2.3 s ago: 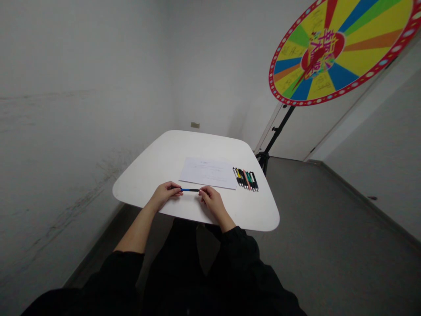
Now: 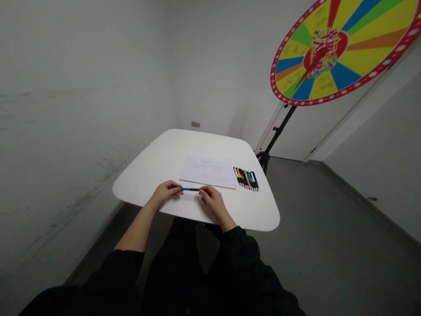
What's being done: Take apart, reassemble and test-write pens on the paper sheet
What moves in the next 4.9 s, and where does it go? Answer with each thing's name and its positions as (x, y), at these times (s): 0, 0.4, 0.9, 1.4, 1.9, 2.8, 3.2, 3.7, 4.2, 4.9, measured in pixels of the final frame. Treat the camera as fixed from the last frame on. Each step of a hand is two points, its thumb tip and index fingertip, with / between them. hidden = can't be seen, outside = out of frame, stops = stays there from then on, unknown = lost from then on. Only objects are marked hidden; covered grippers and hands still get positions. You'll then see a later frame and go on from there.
blue pen barrel: (185, 189) (185, 189) (185, 189) (186, 188) (186, 189) (186, 188) (180, 181) (176, 178) stops
black rubber pen grip: (195, 190) (195, 190) (195, 191) (195, 189) (195, 189) (194, 188) (188, 179) (184, 174) stops
thin ink refill: hidden hidden hidden hidden hidden (201, 189) (195, 178) (190, 172) stops
left hand: (182, 189)/(179, 187) (183, 189)/(180, 188) (183, 189)/(180, 187) (183, 189)/(179, 187) (182, 189)/(179, 187) (181, 188)/(179, 186) (176, 183)/(174, 181) (172, 179)/(170, 179) stops
right hand: (201, 191)/(199, 191) (200, 190)/(199, 187) (201, 192)/(199, 191) (201, 191)/(200, 188) (203, 191)/(202, 189) (206, 188)/(205, 185) (201, 189)/(201, 188) (187, 183)/(186, 182) stops

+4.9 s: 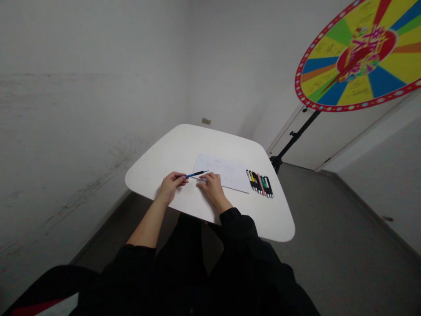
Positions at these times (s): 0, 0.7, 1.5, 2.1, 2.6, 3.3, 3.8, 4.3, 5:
right hand: (198, 183)/(198, 178) (200, 178)/(199, 178) (201, 173)/(200, 170) (207, 164)/(206, 164) (213, 172)/(212, 170) (213, 172)/(211, 171) (213, 171)/(210, 169) (213, 171)/(211, 170) (209, 180)/(208, 181)

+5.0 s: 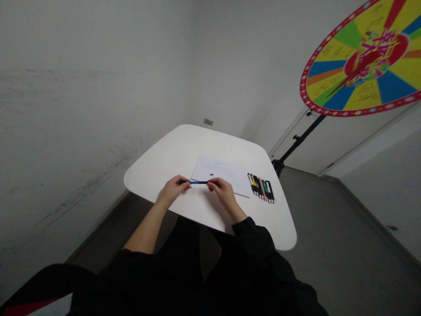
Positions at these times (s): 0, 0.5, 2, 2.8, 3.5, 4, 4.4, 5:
left hand: (190, 183)/(188, 182) (194, 195)/(206, 189) (192, 195)/(204, 191) stops
right hand: (209, 183)/(208, 184) (207, 192)/(205, 192) (224, 177)/(222, 177) (218, 178)/(217, 180) (217, 179)/(217, 180) (218, 178)/(217, 181) (209, 192)/(208, 192) (222, 195)/(219, 196)

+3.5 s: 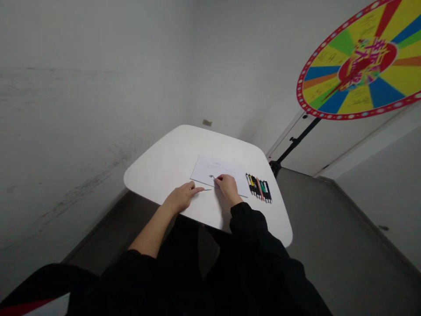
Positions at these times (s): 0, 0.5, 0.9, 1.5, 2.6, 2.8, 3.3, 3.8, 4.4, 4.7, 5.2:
thin ink refill: (207, 190) (207, 190) (206, 190) (212, 192) (223, 175) (219, 179) stops
right hand: (216, 179)/(216, 180) (217, 177)/(216, 180) (208, 191)/(207, 191) (220, 194)/(218, 195) (227, 181)/(226, 185) (224, 184)/(222, 187) (223, 186)/(221, 188) (223, 181)/(222, 186) (205, 195)/(202, 193) (208, 195)/(206, 193) (204, 196)/(202, 194)

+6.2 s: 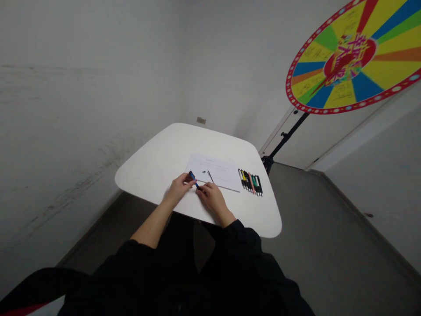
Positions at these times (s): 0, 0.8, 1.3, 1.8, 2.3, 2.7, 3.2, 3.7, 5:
black rubber pen grip: (198, 187) (199, 185) (198, 184) (197, 184) (198, 185) (198, 185) (197, 185) (197, 185) (206, 189)
right hand: (197, 191)/(197, 189) (203, 190)/(201, 183) (211, 188)/(209, 185) (222, 174)/(220, 173) (219, 176)/(216, 175) (217, 176)/(216, 175) (217, 177)/(216, 176) (223, 170)/(222, 175) (209, 192)/(207, 191)

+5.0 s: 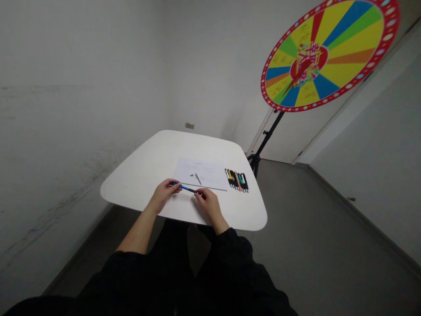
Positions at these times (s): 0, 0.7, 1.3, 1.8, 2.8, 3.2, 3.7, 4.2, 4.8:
black rubber pen grip: (193, 191) (198, 190) (208, 192) (213, 180) (208, 179) stops
right hand: (196, 194)/(195, 193) (202, 193)/(201, 191) (210, 197)/(210, 196) (215, 183)/(215, 184) (209, 182)/(210, 182) (209, 182)/(210, 182) (209, 182)/(209, 182) (211, 179)/(209, 180) (193, 199)/(192, 200)

